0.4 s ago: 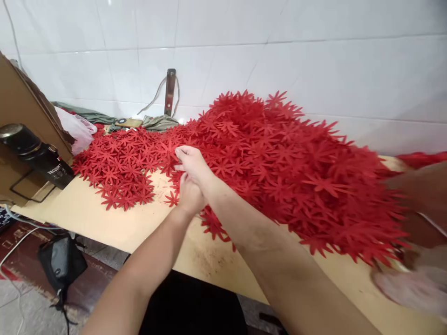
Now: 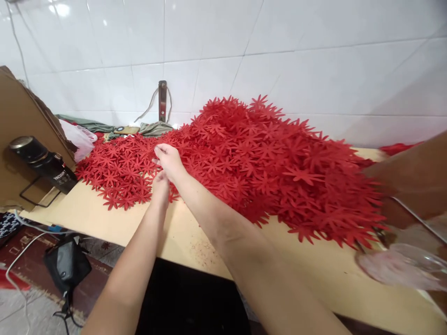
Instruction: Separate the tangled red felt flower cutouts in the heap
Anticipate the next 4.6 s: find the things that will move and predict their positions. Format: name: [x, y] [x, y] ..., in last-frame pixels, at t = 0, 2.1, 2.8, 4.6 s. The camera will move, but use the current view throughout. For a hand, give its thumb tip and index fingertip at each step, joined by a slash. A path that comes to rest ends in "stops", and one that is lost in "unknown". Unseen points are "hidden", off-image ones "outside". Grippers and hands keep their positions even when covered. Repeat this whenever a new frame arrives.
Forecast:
stack of red felt flower cutouts: [154, 158] hidden [221, 198] hidden
left hand: [170, 172]/[173, 171] [198, 176]/[199, 167] [209, 179]/[194, 162] [194, 190]/[197, 173]

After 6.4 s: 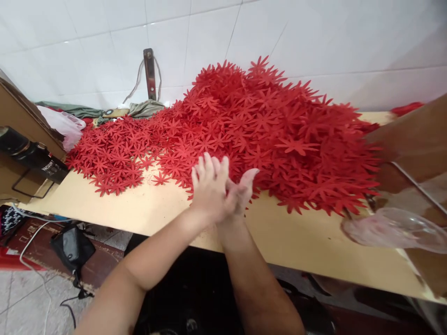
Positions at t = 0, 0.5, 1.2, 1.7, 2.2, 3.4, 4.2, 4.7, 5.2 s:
stack of red felt flower cutouts: hidden [235, 177] [217, 176] [206, 175] [193, 164] [188, 170] [194, 173] [202, 172] [199, 170]
left hand: [246, 173]/[225, 152] [253, 160]/[226, 139] [212, 148]/[194, 137] [213, 185]/[208, 163] [195, 161]/[191, 161] [186, 167]/[186, 164] [193, 170]/[194, 168] [198, 173]/[200, 171] [201, 169]/[198, 173]
right hand: [258, 170]/[211, 146] [270, 160]/[222, 135] [219, 162]/[196, 152] [223, 154]/[202, 159] [196, 169]/[199, 161] [328, 185]/[322, 186] unknown

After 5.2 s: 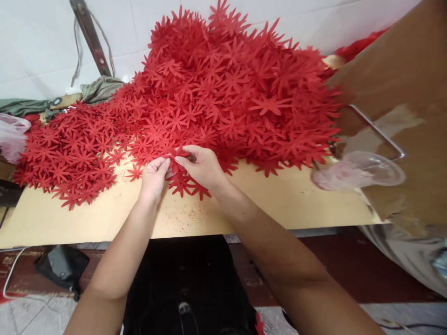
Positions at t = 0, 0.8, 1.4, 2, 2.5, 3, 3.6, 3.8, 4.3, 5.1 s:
stack of red felt flower cutouts: [173, 158] [172, 161] [166, 154] [167, 158] [172, 154] [167, 156] [172, 156] [173, 156] [161, 154] [171, 154]
left hand: [175, 158]/[172, 162] [172, 160]/[169, 158] [170, 156]/[162, 164] [168, 158]/[164, 164] [169, 159]/[166, 156] [168, 155]/[163, 159] [171, 156]/[167, 155] [178, 159]/[171, 156] [162, 153]/[156, 159] [175, 157]/[168, 159]
right hand: [177, 159]/[175, 154] [175, 160]/[180, 166] [171, 156]/[173, 148] [186, 140]/[191, 146] [175, 148]/[180, 158] [170, 160]/[172, 160] [173, 153]/[180, 158] [173, 152]/[186, 162] [179, 152]/[185, 149] [171, 159]/[176, 159]

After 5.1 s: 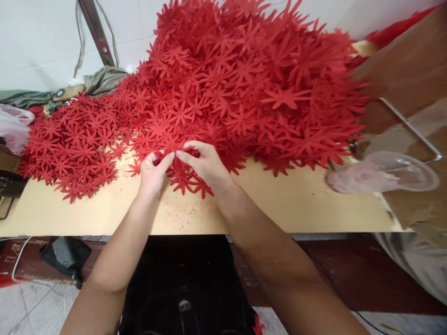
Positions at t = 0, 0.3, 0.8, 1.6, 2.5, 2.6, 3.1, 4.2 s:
stack of red felt flower cutouts: [172, 149] [175, 147] [169, 148] [146, 146] [178, 155] [176, 155] [174, 153] [159, 143]
left hand: [176, 152]/[169, 154] [178, 152]/[173, 150] [166, 148]/[162, 152] [153, 144]/[141, 133] [181, 157]/[177, 153] [177, 155]/[172, 151] [175, 156]/[169, 145] [156, 144]/[153, 141]
right hand: [172, 154]/[178, 155] [175, 149]/[179, 160] [177, 153]/[178, 142] [192, 136]/[194, 155] [173, 162]/[178, 163] [173, 162]/[178, 162] [175, 159]/[177, 157] [189, 136]/[195, 145]

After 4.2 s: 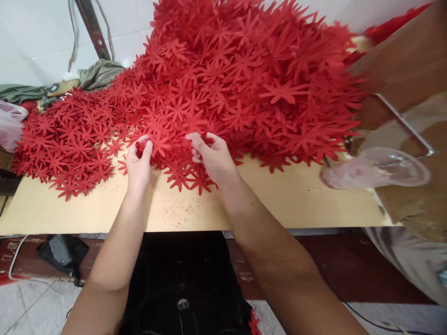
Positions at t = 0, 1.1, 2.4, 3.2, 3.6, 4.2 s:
stack of red felt flower cutouts: [156, 140] [161, 142] [168, 146] [176, 145] [158, 136] [174, 144]
left hand: [153, 141]/[150, 137] [160, 141]/[154, 155] [163, 142]/[162, 145] [177, 147]/[170, 156] [150, 136]/[149, 143] [178, 146]/[174, 144]
right hand: [187, 132]/[192, 141] [180, 139]/[187, 145] [168, 151]/[176, 156] [174, 149]/[183, 149] [209, 119]/[211, 131] [187, 131]/[193, 155]

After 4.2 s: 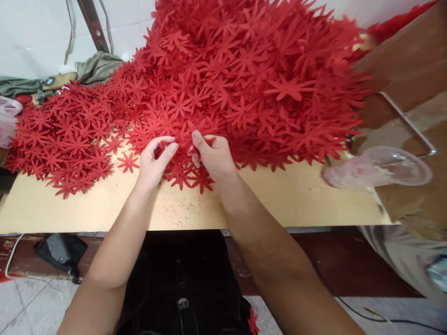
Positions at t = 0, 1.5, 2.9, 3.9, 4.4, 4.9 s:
stack of red felt flower cutouts: [175, 140] [167, 135] [158, 140] [177, 140] stops
left hand: [179, 143]/[175, 141] [167, 137]/[163, 147] [148, 130]/[161, 137] [179, 142]/[173, 138] [178, 141]/[168, 158] [184, 144]/[179, 151]
right hand: [188, 127]/[194, 152] [211, 118]/[208, 125] [198, 133]/[211, 109] [193, 131]/[188, 131] [178, 145]/[178, 133] [206, 127]/[202, 116]

